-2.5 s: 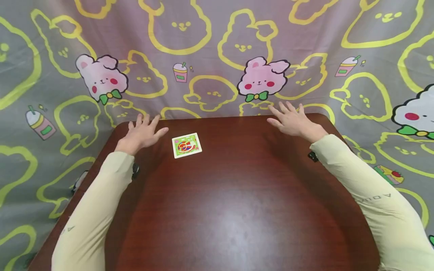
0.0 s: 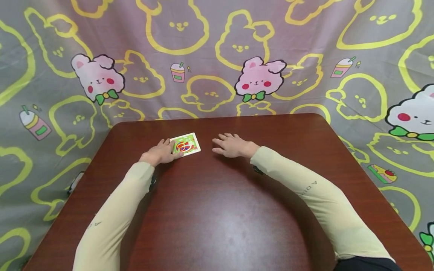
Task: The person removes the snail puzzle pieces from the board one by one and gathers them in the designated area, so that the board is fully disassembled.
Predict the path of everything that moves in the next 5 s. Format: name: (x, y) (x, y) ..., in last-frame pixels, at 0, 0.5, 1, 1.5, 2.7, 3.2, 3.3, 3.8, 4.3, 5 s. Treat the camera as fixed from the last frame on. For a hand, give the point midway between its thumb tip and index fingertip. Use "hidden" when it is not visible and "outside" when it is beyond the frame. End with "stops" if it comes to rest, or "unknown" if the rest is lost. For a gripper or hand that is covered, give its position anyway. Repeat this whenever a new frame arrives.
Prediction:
snail puzzle board: (185, 145) (191, 147) (198, 150) (205, 152) (224, 154) (231, 155) stops
left hand: (177, 148) (183, 149) (191, 152) (199, 153) (218, 156) (225, 157) (225, 157) (225, 155) stops
right hand: (212, 145) (210, 148) (209, 148) (214, 150) (234, 153) (241, 155) unknown

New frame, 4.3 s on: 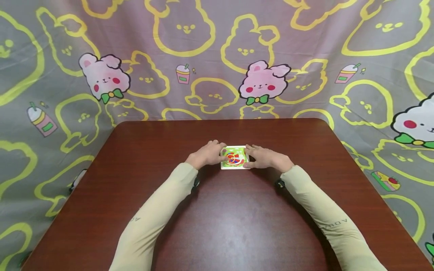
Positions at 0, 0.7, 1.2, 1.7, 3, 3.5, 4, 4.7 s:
green and pink corner puzzle piece: hidden hidden hidden hidden (226, 151) (226, 151) (227, 149) (213, 143)
left hand: (227, 153) (226, 155) (226, 155) (226, 156) (227, 149) (227, 149) (227, 148) (213, 140)

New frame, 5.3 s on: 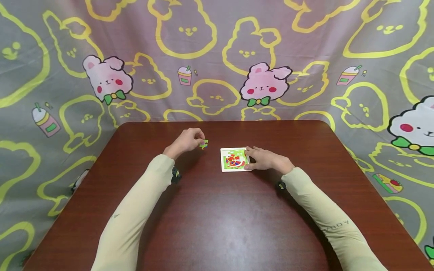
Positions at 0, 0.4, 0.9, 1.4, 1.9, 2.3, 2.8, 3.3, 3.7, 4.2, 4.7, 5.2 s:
green and pink corner puzzle piece: (203, 144) (197, 147) (185, 152) (182, 155) stops
left hand: (203, 141) (196, 144) (183, 150) (180, 152) (180, 152) (184, 147) (198, 144) (212, 145) (221, 148) (230, 152) stops

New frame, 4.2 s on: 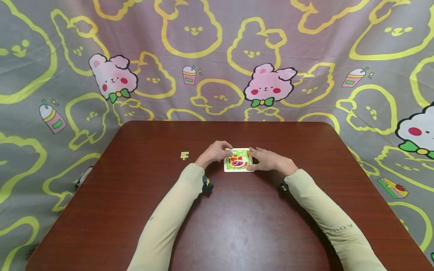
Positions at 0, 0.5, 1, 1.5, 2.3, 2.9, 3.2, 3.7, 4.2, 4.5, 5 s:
green edge puzzle piece with red spot: (237, 153) (237, 153) (237, 153) (237, 153) (237, 153) (238, 153) (237, 152) (237, 152) (230, 150) (223, 151) (214, 151)
left hand: (233, 152) (234, 154) (235, 153) (235, 155) (236, 153) (236, 153) (236, 153) (237, 151) (229, 148) (222, 149) (212, 149)

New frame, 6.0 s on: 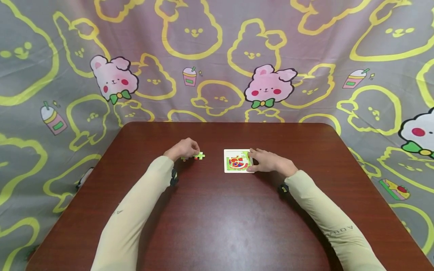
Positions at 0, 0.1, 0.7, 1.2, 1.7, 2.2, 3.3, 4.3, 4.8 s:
left hand: (198, 154) (198, 154) (198, 153) (209, 150) (222, 150) (234, 149) (243, 155) stops

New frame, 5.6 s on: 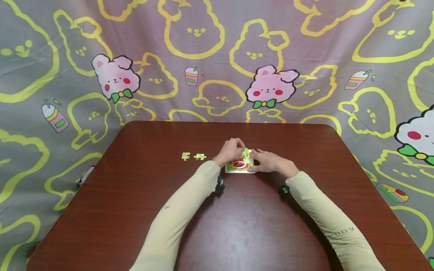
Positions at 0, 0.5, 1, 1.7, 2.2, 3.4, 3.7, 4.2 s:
light green corner puzzle piece: (246, 152) (236, 149) (222, 146) (215, 154) (214, 156) (215, 158) hidden hidden
left hand: (243, 149) (235, 145) (221, 142) (214, 152) (211, 154) (222, 152) (227, 154) (232, 159)

